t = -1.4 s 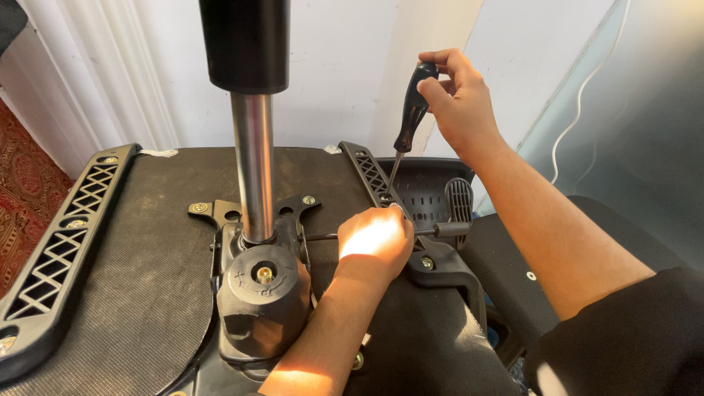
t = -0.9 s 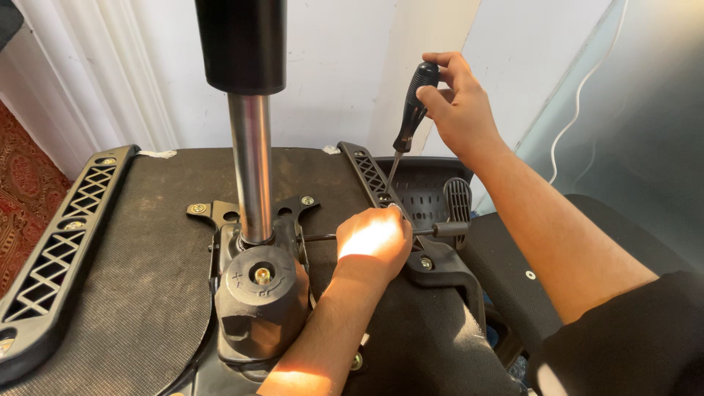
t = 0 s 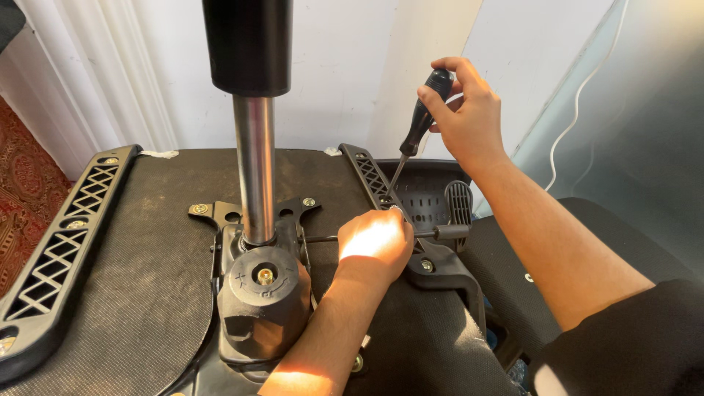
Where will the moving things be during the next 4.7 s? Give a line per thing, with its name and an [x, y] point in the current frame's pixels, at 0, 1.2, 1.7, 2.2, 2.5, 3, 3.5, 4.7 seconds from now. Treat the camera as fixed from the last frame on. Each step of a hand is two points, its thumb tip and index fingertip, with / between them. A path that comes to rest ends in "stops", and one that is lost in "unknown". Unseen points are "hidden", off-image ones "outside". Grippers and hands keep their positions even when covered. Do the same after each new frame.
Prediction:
black-handled screwdriver: [416, 134] [425, 123] [433, 120] [422, 130] [421, 131] [424, 131] [423, 124] [410, 128]
right hand: [422, 92]/[432, 68] [437, 83]/[455, 49] [449, 75]/[466, 47] [432, 88]/[448, 60] [430, 88]/[446, 62] [436, 87]/[453, 63] [432, 80]/[450, 51] [417, 91]/[430, 58]

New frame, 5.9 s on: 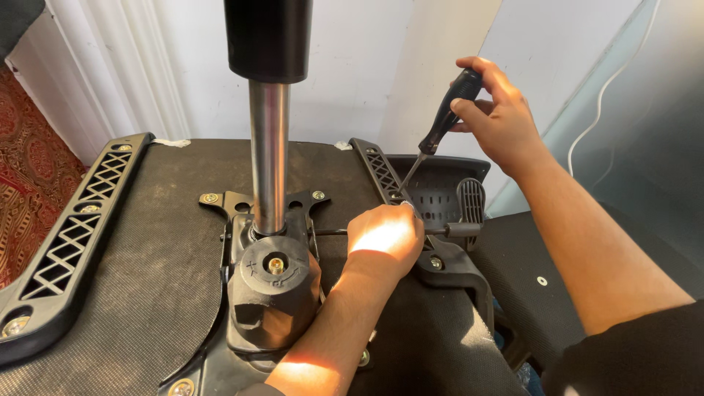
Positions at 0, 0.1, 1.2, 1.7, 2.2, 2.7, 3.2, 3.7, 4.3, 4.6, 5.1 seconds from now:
black-handled screwdriver: [437, 131] [438, 131] [420, 128] stops
right hand: [459, 105]/[460, 69] [458, 97]/[463, 59] [434, 78]/[447, 67] [444, 80]/[442, 65] [446, 82]/[441, 67] [435, 77]/[431, 59] [437, 78]/[434, 57] [440, 80]/[438, 58] [433, 81]/[440, 59] [442, 84]/[438, 64] [436, 82]/[441, 56]

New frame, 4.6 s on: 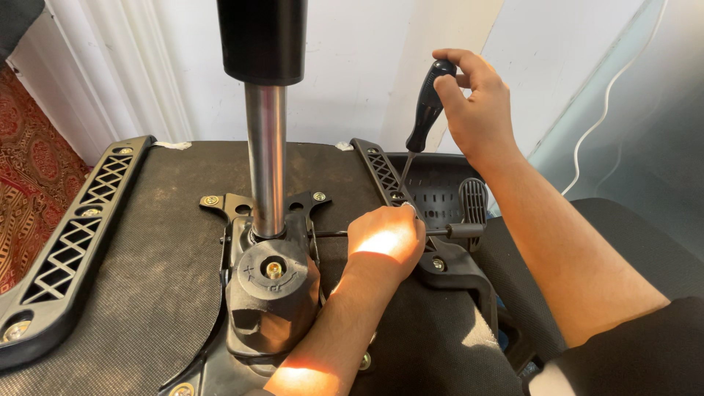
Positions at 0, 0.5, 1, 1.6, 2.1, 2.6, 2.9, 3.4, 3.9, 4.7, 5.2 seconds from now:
black-handled screwdriver: [421, 130] [423, 129] [426, 130] [423, 128] [420, 129] [421, 129] [425, 129] [453, 123] [470, 116] [451, 139] [462, 146]
right hand: [442, 83]/[438, 63] [436, 81]/[441, 55] [440, 93]/[443, 59] [445, 81]/[441, 55] [437, 84]/[433, 58] [431, 88]/[441, 61] [429, 83]/[451, 62] [477, 67]/[500, 54] [507, 61]/[523, 46] [473, 89]/[492, 79] [494, 100]/[512, 96]

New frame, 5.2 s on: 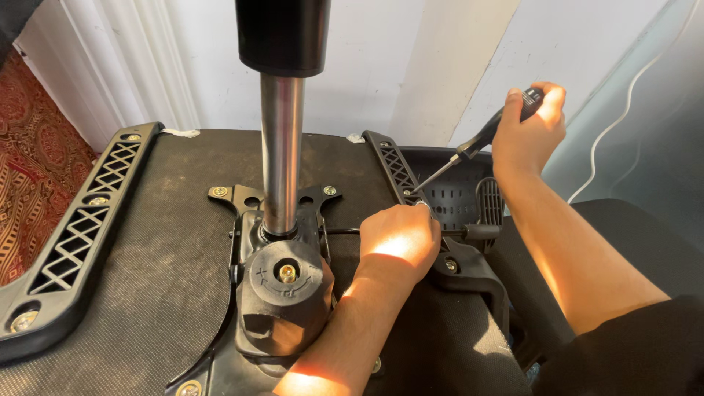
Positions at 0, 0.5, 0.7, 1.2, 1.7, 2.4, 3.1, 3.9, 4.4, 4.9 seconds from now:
black-handled screwdriver: [477, 143] [476, 183] [472, 192] [472, 186] [472, 182] [467, 203] [464, 184] [488, 181] [458, 190] [450, 173]
small metal screw: [408, 194] [405, 190] [404, 190] [403, 188] [405, 188] [405, 187] hidden hidden [417, 199] [400, 147]
right hand: [514, 95]/[533, 90] [529, 160]/[540, 165] [528, 178]/[525, 181] [524, 168]/[517, 175] [528, 161]/[522, 166] [524, 204]/[516, 204] [520, 188]/[506, 193] [437, 183]/[433, 180] [424, 206]/[421, 201] [407, 150]/[407, 150]

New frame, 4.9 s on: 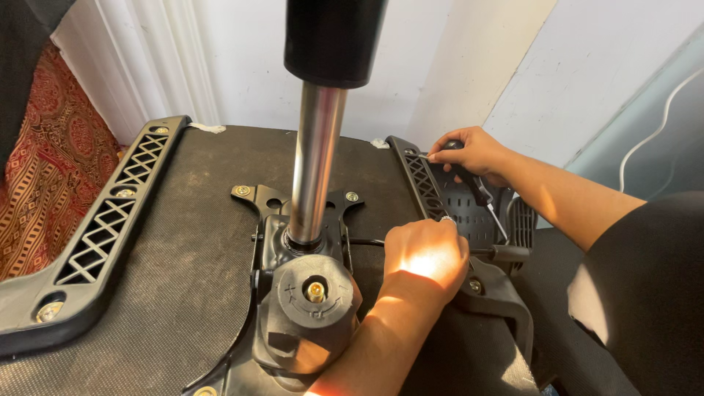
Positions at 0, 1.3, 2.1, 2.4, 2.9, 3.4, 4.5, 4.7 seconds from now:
black-handled screwdriver: [476, 187] [450, 179] [457, 184] [455, 190] [456, 194] [470, 191] [450, 72] [447, 75]
small metal screw: [425, 156] [410, 149] stops
right hand: [433, 159]/[433, 159] [424, 140]/[427, 136] [404, 154]/[420, 149] [398, 169]/[426, 160] [400, 167]/[426, 157] [410, 166]/[413, 147] [461, 29]/[471, 31] [455, 35]/[469, 16]

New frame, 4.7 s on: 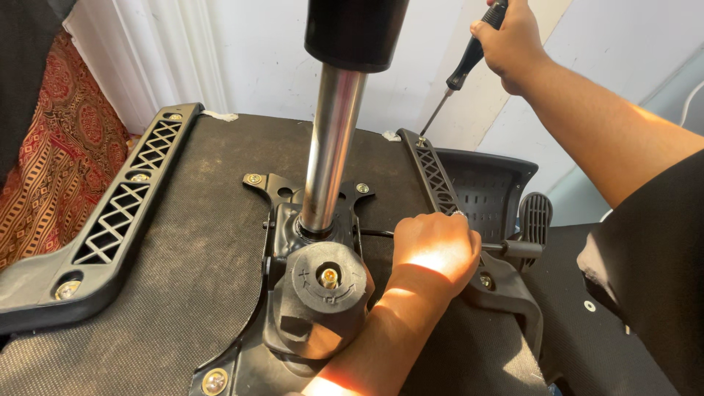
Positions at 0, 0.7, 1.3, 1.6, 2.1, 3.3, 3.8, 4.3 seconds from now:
black-handled screwdriver: [463, 69] [463, 72] [459, 69] [454, 67] [452, 65] stops
right hand: [472, 28]/[487, 9] [471, 32]/[487, 10] [473, 31]/[484, 2] [472, 17]/outside [462, 16]/[475, 22] [443, 7]/[467, 11] [457, 9]/[480, 18] [462, 9]/[474, 7]

